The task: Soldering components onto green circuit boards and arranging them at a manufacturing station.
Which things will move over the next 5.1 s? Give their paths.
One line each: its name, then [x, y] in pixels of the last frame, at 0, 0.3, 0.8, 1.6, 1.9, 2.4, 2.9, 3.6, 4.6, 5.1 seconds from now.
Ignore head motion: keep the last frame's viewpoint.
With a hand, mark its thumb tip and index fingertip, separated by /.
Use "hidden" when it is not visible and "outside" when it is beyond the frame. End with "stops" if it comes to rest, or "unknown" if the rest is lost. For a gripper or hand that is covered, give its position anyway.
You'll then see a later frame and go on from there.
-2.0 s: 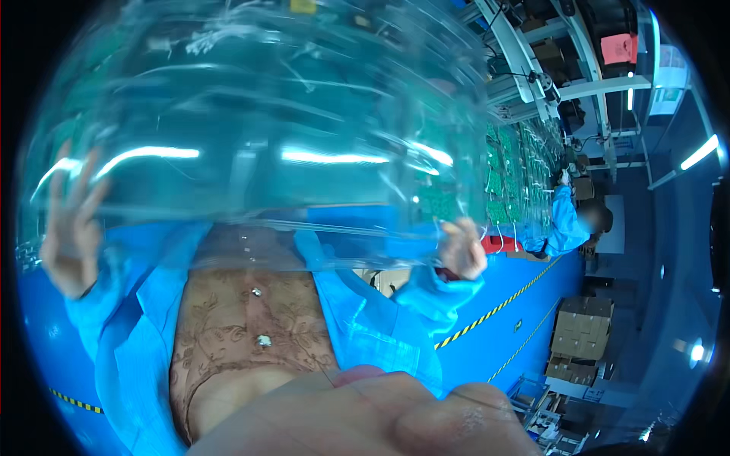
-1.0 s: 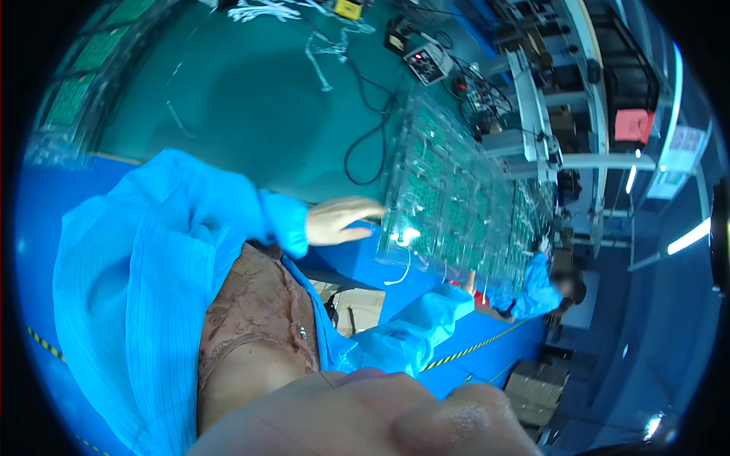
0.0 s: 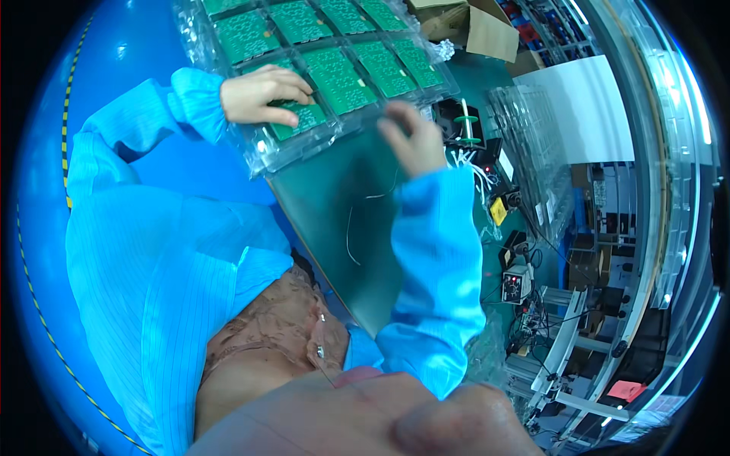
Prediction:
green circuit board: [383, 67] [372, 60] [404, 57] [406, 58] [494, 120] [403, 252] [403, 251] [399, 249] [404, 244] [405, 281]
green circuit board: [417, 63] [417, 63] [413, 69] [406, 77] [481, 131] [434, 236] [433, 234] hidden [398, 244] [398, 244]
green circuit board: [292, 112] [292, 106] [317, 97] [318, 88] [294, 95] [292, 80] [379, 223] [433, 221] [405, 211] [388, 203]
green circuit board: [339, 80] [339, 80] [339, 80] [342, 87] [327, 92] [315, 85] [407, 196] hidden [395, 176] [389, 162]
left hand: [290, 126]/[304, 103] [281, 138]/[305, 95] [337, 104]/[340, 78] [330, 98]/[344, 65] [315, 92]/[325, 67] [296, 75]/[309, 58] [379, 213]/[389, 189] [418, 223]/[429, 217] [390, 209]/[408, 212] [366, 209]/[381, 212]
right hand: [380, 123]/[387, 109] [358, 71]/[389, 49] [404, 46]/[405, 46] [405, 68]/[409, 73] [494, 123]/[498, 114] [415, 264]/[416, 258] [432, 265]/[432, 248] [408, 253]/[438, 241] [406, 241]/[431, 210] [427, 287]/[417, 303]

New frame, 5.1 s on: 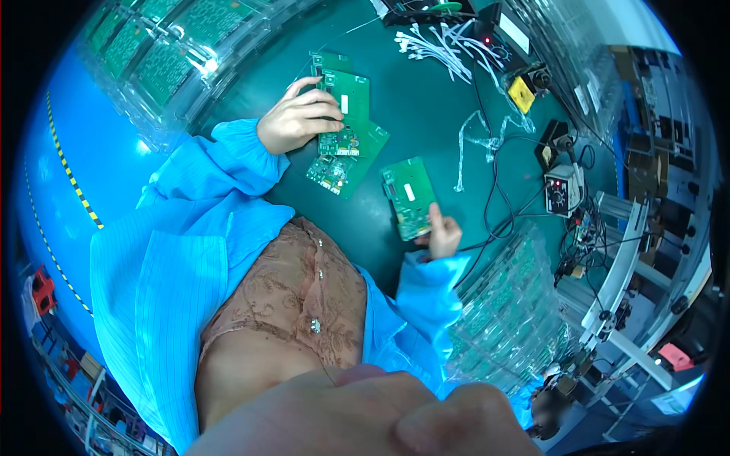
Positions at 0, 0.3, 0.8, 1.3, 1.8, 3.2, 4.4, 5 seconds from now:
green circuit board: [409, 197] [384, 196] [383, 194] [383, 194] [383, 194] [386, 189] [395, 179] [410, 165]
green circuit board: [346, 165] [346, 165] [346, 165] [346, 165] [346, 165] [355, 143] [365, 141] [365, 141]
green circuit board: [344, 112] [351, 118] [368, 128] [442, 203] [432, 205] [440, 217] [433, 205] [433, 205]
green circuit board: [331, 64] [341, 74] [367, 94] [340, 104] [336, 96] [292, 121] stops
left hand: [321, 128]/[337, 125] [321, 135]/[338, 134] [326, 119]/[327, 82] [306, 114]/[318, 86] [299, 97]/[312, 63] [353, 228]/[381, 207] outside outside
right hand: [434, 203]/[428, 223] [403, 195]/[410, 206] [354, 154]/[360, 134] [440, 213]/[450, 197] [433, 215]/[437, 199] [458, 221]/[458, 210] [376, 191]/[401, 160] [366, 185]/[385, 163]

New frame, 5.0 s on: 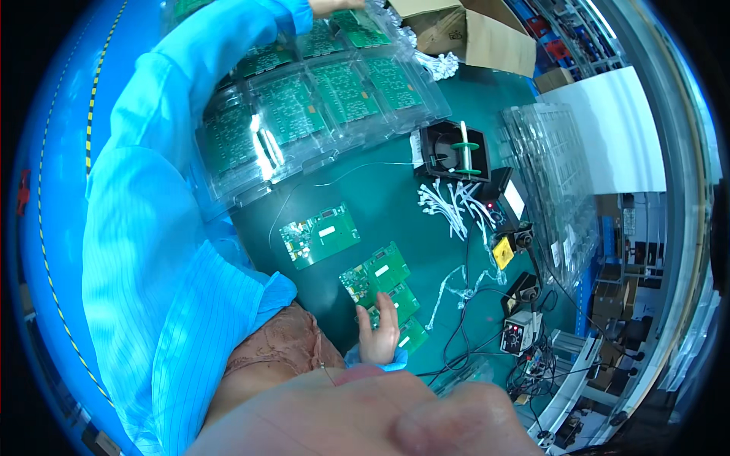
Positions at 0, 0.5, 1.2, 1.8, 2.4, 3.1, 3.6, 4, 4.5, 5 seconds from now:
green circuit board: [399, 304] [398, 301] [386, 313] stops
green circuit board: [359, 21] [366, 33] [368, 27] [384, 227] [383, 228] [372, 194] [476, 277] [462, 222] [439, 206] [482, 232]
green circuit board: [367, 34] hidden hidden [371, 204] [361, 216] [340, 189] [459, 283] [446, 230] [423, 209] [460, 228]
green circuit board: hidden hidden hidden hidden [259, 35] [305, 129] [421, 258] [427, 243] stops
green circuit board: hidden hidden hidden hidden [202, 76] [214, 76] [224, 76] [197, 66] [202, 58] hidden
left hand: [335, 14]/[360, 4] [338, 27]/[368, 19] [375, 25]/[388, 14] [278, 39]/[292, 31] [254, 16]/[260, 14] [333, 125]/[367, 128] [215, 78]/[236, 68] [186, 67]/[218, 52] [178, 66]/[214, 57] unknown
right hand: [359, 308]/[378, 294] [354, 310]/[374, 298] [373, 266]/[410, 232] [402, 213]/[403, 193] [405, 214]/[400, 191] [392, 177]/[369, 153] [474, 275]/[475, 260] [453, 226]/[452, 211] [432, 207]/[443, 203] [481, 225]/[478, 216]

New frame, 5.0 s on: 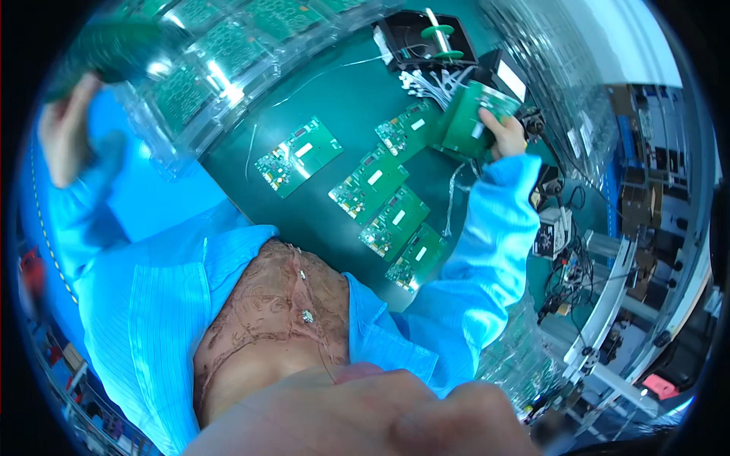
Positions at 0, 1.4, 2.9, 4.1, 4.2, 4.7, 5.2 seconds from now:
green circuit board: [394, 222] [394, 222] [375, 235] [376, 226] stops
green circuit board: [481, 117] [414, 193] [469, 218] [414, 265] [427, 255] [455, 199] [444, 198]
green circuit board: [456, 119] [391, 180] [449, 203] [414, 168] [420, 172] [427, 165] [427, 165]
green circuit board: hidden [403, 134] [373, 89] stops
right hand: [478, 110]/[473, 102] [442, 180]/[426, 166] [493, 214]/[484, 194] [446, 266]/[434, 248] [458, 259]/[448, 240] [490, 233]/[486, 208] [509, 245]/[516, 220]

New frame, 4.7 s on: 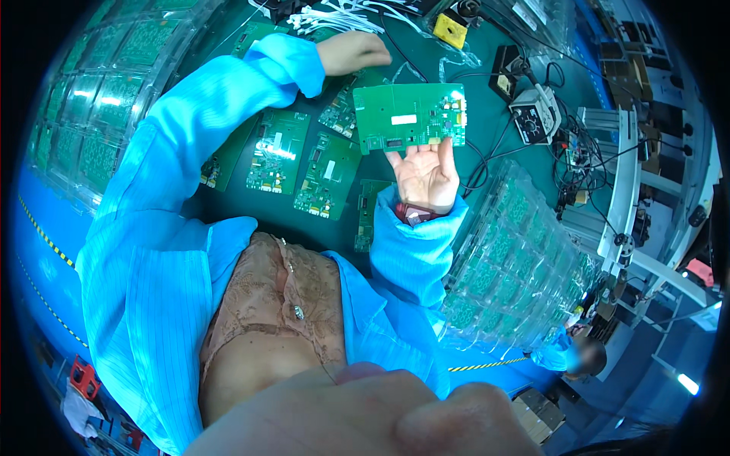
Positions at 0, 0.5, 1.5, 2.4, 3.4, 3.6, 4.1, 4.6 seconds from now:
green circuit board: [409, 116] [394, 120] [402, 133] stops
soldering iron: [519, 67] [519, 67] [519, 67] [519, 67] [519, 67] [519, 67] [519, 67] [529, 78]
thin solder wire: [198, 66] [198, 66] [198, 66] [180, 105] [179, 109] [179, 117] [179, 122] [177, 109]
left hand: [383, 67]/[385, 59] [378, 106]/[393, 97] [343, 137]/[355, 109] [186, 155]/[196, 153] [176, 201]/[176, 195] [179, 205]/[177, 201] [183, 203]/[181, 202] [198, 192]/[198, 185]
right hand: [452, 137]/[436, 111] [481, 145]/[482, 114] [433, 153]/[448, 143] [486, 8]/[481, 12] [538, 106]/[532, 108] [537, 113]/[529, 112] [541, 80]/[530, 79] [552, 75]/[546, 79]

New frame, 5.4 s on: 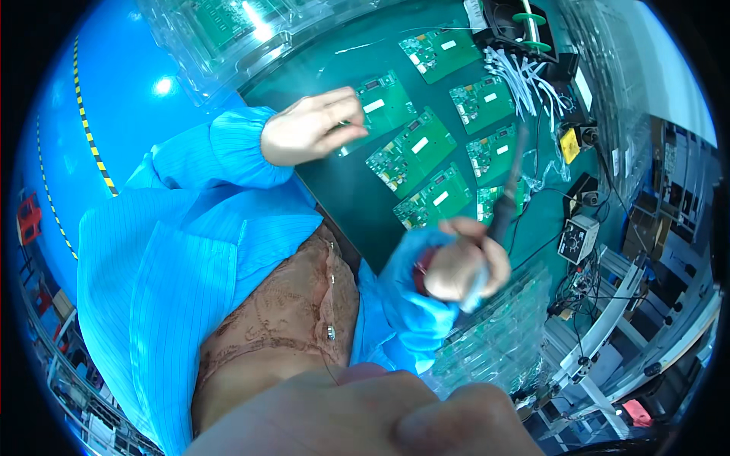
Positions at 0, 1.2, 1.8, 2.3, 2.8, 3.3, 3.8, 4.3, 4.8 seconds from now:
soldering iron: [498, 222] [417, 180] [389, 183] [383, 180] [381, 179] [388, 178] [374, 179] [370, 177] [377, 180]
thin solder wire: [342, 51] [315, 54] [328, 55] [327, 61] [329, 57] [327, 55] [330, 58] stops
left hand: [359, 135]/[355, 127] [311, 109]/[315, 106] [317, 115]/[319, 110] [317, 122]/[323, 111] [318, 119]/[323, 109] [318, 117]/[324, 107] [323, 121]/[325, 111] stops
right hand: [472, 253]/[492, 242] [401, 158]/[409, 158] [381, 162]/[392, 172] [374, 162]/[387, 168] [368, 159]/[381, 168] [371, 162]/[386, 165] [358, 167]/[365, 162] [351, 170]/[359, 161] [359, 171]/[365, 163]

